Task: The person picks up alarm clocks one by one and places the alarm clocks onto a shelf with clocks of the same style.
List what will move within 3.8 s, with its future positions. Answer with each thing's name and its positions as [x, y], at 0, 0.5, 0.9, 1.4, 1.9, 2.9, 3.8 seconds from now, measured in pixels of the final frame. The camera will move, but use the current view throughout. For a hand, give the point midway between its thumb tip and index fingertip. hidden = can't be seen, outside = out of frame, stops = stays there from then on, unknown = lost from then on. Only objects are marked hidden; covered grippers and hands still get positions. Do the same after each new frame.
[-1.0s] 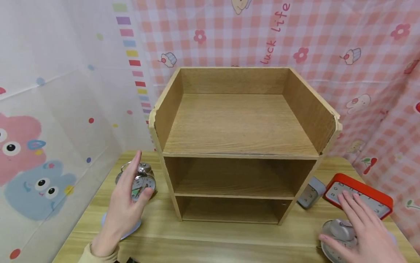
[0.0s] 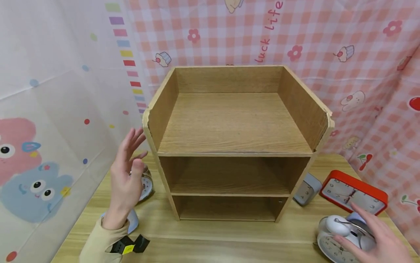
white twin-bell alarm clock: [341, 240] [341, 240] [341, 240] [334, 241] [326, 242] hidden [248, 180]
left hand: [141, 140] [142, 124] [146, 114] [151, 113] stops
right hand: [335, 213] [334, 218] [335, 222] [332, 225] [327, 223] [288, 213] [250, 164]

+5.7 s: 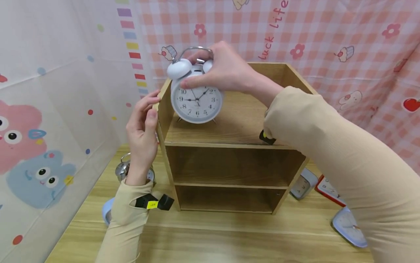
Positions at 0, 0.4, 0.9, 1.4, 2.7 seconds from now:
right hand: [183, 80] [181, 82] [181, 81] [181, 82] [207, 70]

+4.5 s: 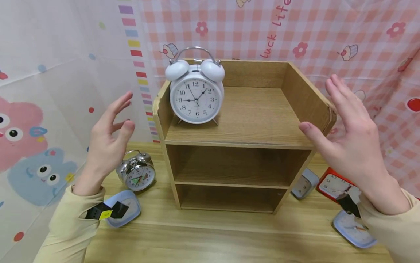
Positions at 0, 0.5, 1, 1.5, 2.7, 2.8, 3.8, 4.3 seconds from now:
silver twin-bell alarm clock: [137, 173] [137, 173] [137, 173] [137, 173] [137, 173] [137, 173] [130, 168] [122, 163]
left hand: [138, 106] [140, 127] [137, 146] [133, 154] [138, 165] [138, 166] [130, 162] [119, 158]
right hand: [306, 103] [321, 114] [315, 116] [315, 115] stops

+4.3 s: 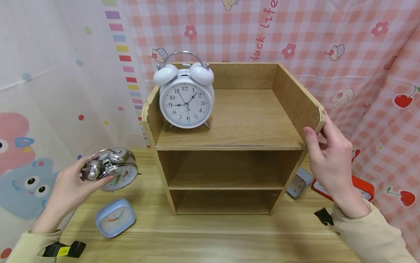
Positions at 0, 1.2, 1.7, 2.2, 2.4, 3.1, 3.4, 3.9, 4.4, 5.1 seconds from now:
silver twin-bell alarm clock: [114, 170] [104, 183] [114, 189] [147, 187] [166, 183] [202, 165] [222, 150] [254, 119] [273, 109] [274, 103]
left hand: [111, 165] [96, 182] [106, 189] [140, 185] [158, 179] [194, 162] [212, 147] [243, 115] [264, 98] [267, 89]

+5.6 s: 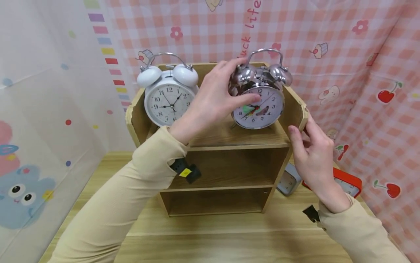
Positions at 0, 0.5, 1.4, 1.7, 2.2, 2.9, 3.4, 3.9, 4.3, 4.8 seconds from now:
left hand: [250, 81] [250, 77] [253, 76] [253, 74] [254, 66] [240, 84] [211, 99] [182, 110] [148, 120] unknown

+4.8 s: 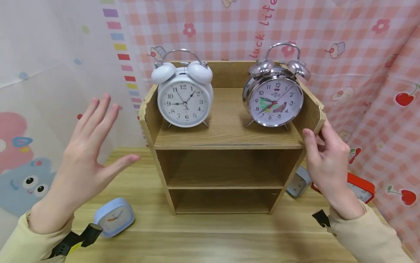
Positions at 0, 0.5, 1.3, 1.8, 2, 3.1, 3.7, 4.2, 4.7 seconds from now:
light blue square alarm clock: [114, 217] [114, 217] [114, 217] [114, 217] [114, 217] [116, 218] [117, 217] [126, 217] [142, 221]

